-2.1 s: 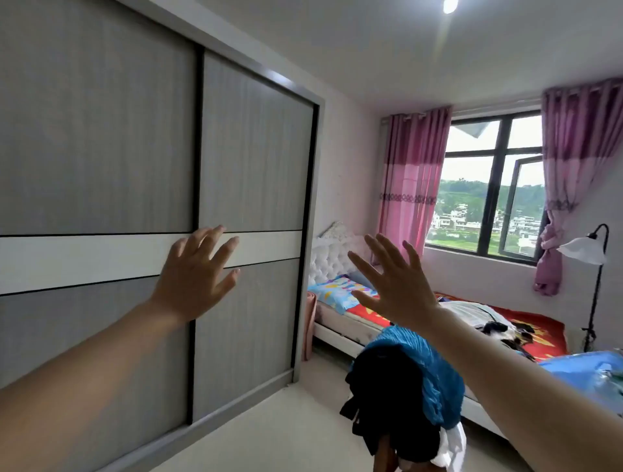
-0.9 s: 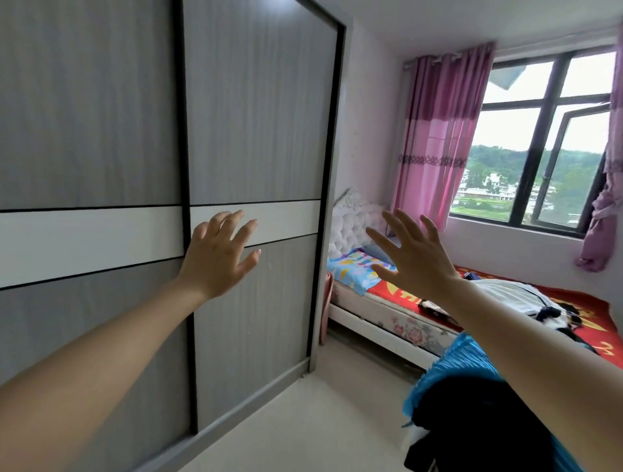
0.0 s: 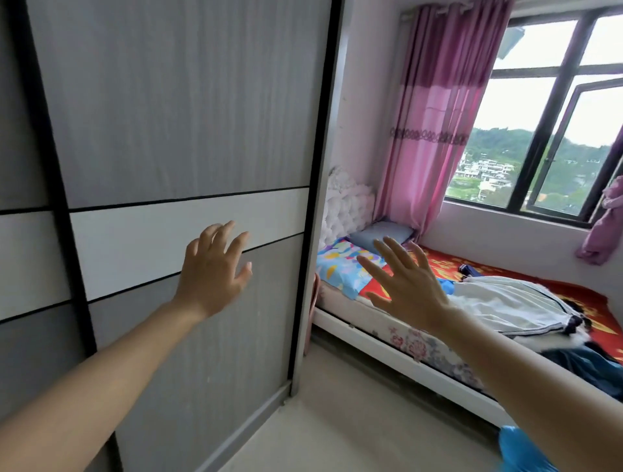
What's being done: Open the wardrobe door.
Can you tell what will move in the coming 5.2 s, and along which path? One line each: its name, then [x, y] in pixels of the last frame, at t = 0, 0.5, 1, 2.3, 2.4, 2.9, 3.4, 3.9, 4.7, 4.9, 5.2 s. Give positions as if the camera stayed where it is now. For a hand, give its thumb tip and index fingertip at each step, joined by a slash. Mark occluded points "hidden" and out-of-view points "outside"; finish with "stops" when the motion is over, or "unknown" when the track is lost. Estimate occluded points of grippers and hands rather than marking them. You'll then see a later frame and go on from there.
grey sliding wardrobe door with white stripe: [195, 222] [195, 222] [195, 222] [195, 222] [195, 222] [190, 196] [213, 207] [210, 206] [158, 206] [140, 206] [104, 210]
left hand: [247, 262]/[241, 240] [334, 251]/[329, 239] [306, 236]/[301, 226] [287, 209]/[275, 197] [287, 206]/[275, 192] [278, 194]/[261, 186] [273, 197]/[269, 182] [265, 197]/[261, 182] [209, 203]/[195, 188] [187, 206]/[170, 189] [142, 217]/[121, 193]
right hand: [365, 287]/[363, 254] [404, 258]/[405, 238] [369, 249]/[369, 225] [308, 215]/[305, 199] [305, 211]/[300, 195] [289, 193]/[291, 175] [288, 191]/[290, 174] [280, 192]/[283, 175] [237, 194]/[238, 176] [234, 194]/[233, 175] [220, 191]/[216, 174]

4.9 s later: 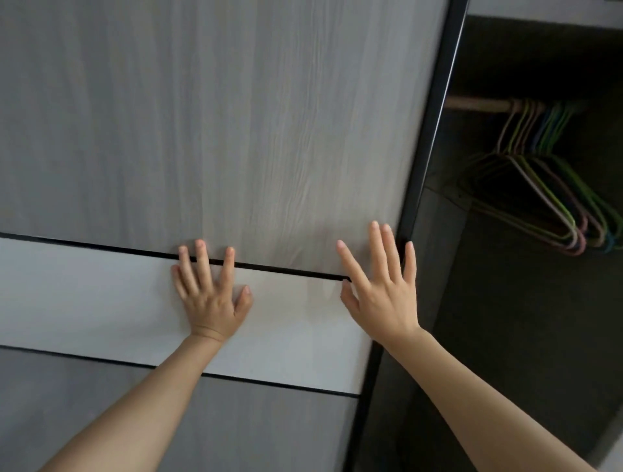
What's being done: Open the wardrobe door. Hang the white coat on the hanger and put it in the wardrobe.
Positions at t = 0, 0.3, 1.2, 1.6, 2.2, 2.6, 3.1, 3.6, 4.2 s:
grey sliding wardrobe door with white stripe: [195, 253] [128, 249] outside outside [57, 219] hidden hidden hidden hidden
pale pink hanger: [526, 200] [526, 200] [526, 200] [526, 200] [526, 200] [526, 200] [523, 187] [487, 178] [455, 160]
left hand: [245, 272]/[229, 239] [179, 271]/[165, 231] [138, 283]/[75, 246] [127, 284]/[74, 248] [281, 266]/[269, 231] [366, 287]/[363, 245] [401, 272]/[392, 245] [391, 249]/[385, 226] [376, 254]/[371, 231]
right hand: [350, 273]/[344, 235] [307, 263]/[301, 226] [127, 237]/[86, 218] [129, 241]/[85, 213] [410, 257]/[399, 220] [555, 226]/[573, 199] [576, 236]/[577, 230] [535, 213]/[534, 210] [517, 210]/[528, 221]

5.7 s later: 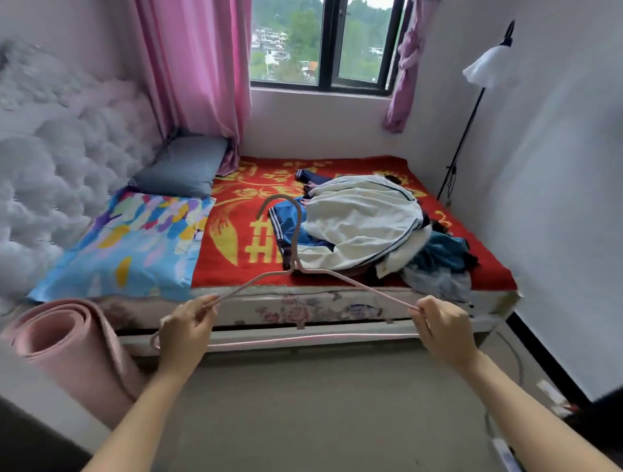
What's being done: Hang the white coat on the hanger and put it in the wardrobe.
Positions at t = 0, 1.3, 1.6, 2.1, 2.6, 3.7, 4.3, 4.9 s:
pale pink hanger: [295, 304] [381, 231] [432, 220] [469, 215] [466, 213] [448, 193] [411, 188] [384, 126]
white coat with navy collar: [360, 220] [360, 220] [360, 220] [360, 220] [360, 220] [360, 222] [348, 223] [324, 193]
left hand: [216, 305]/[219, 299] [346, 233]/[347, 233] [366, 220]/[365, 220] [384, 218]/[384, 220] [403, 209]/[403, 212] [407, 208]/[408, 205] [387, 190]/[377, 194] [307, 124]/[313, 124]
right hand: [413, 299]/[422, 309] [390, 228]/[393, 233] [436, 223]/[440, 226] [476, 213]/[470, 211] [466, 212]/[458, 214] [434, 197]/[429, 197] [397, 198]/[396, 199] [372, 129]/[370, 126]

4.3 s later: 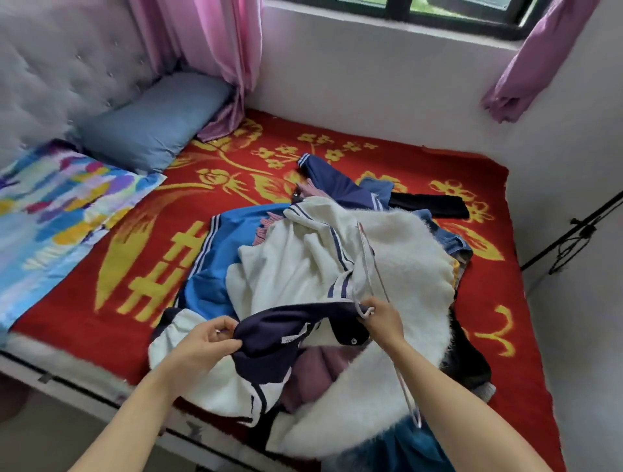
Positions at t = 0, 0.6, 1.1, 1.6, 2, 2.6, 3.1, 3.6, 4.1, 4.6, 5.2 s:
pale pink hanger: [387, 316] [264, 214] [225, 286] [231, 301] [247, 328] [247, 317] [272, 312] [234, 254] [158, 272] [120, 258] [18, 153]
white coat with navy collar: [273, 307] [203, 263] [192, 326] [195, 363] [195, 381] [200, 366] [202, 364] [186, 356] [183, 357] [173, 336] [115, 295]
left hand: [253, 354]/[246, 340] [34, 132]/[30, 139] [57, 252]/[57, 253] [84, 317]/[76, 326] [70, 325]/[78, 332] [130, 386]/[138, 348] [116, 349]/[113, 354] [66, 309]/[85, 314] [88, 277]/[101, 286] [53, 260]/[61, 241] outside
right hand: [360, 314]/[358, 313] [251, 174]/[243, 164] [212, 218]/[190, 247] [212, 275]/[214, 276] [218, 298]/[220, 299] [222, 274]/[223, 279] [263, 273]/[258, 271] [226, 236]/[235, 244] [138, 260]/[138, 276] [145, 220]/[129, 241] [263, 95]/[250, 86]

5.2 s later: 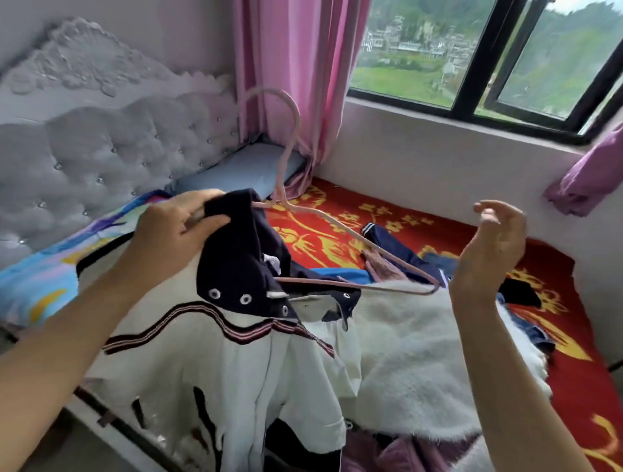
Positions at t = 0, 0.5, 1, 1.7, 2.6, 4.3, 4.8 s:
pale pink hanger: [287, 238] [254, 189] [195, 212] [227, 219] [269, 235] hidden [180, 176]
white coat with navy collar: [234, 350] [220, 339] [204, 337] [225, 331] [255, 352] hidden [230, 298]
left hand: [230, 212]/[247, 189] [196, 176]/[203, 156] [124, 202]/[125, 187] [170, 222]/[174, 197] [222, 237]/[215, 212] unknown
right hand: [484, 212]/[480, 205] [346, 275]/[314, 271] [357, 269]/[369, 262] [408, 262]/[418, 253] [435, 243]/[435, 240] unknown

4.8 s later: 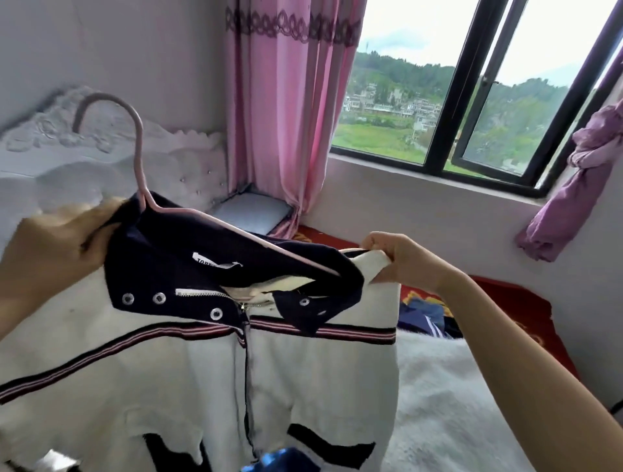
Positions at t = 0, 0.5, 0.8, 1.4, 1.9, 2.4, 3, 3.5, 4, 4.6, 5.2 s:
pale pink hanger: [175, 238] [187, 236] [207, 248] [245, 263] [266, 281] [266, 272] [218, 255] [207, 259] [232, 263] [246, 246] [26, 318]
white coat with navy collar: [219, 360] [227, 353] [237, 358] [256, 367] [255, 379] [262, 365] [236, 355] [229, 369] [225, 386] [220, 371] outside
left hand: [107, 221]/[119, 201] [134, 224]/[137, 213] [161, 236]/[158, 219] [202, 260]/[197, 237] [224, 280]/[236, 255] [234, 276]/[240, 257] [184, 255]/[182, 235] [152, 286]/[163, 274] [179, 272]/[170, 281] [106, 274]/[85, 287] outside

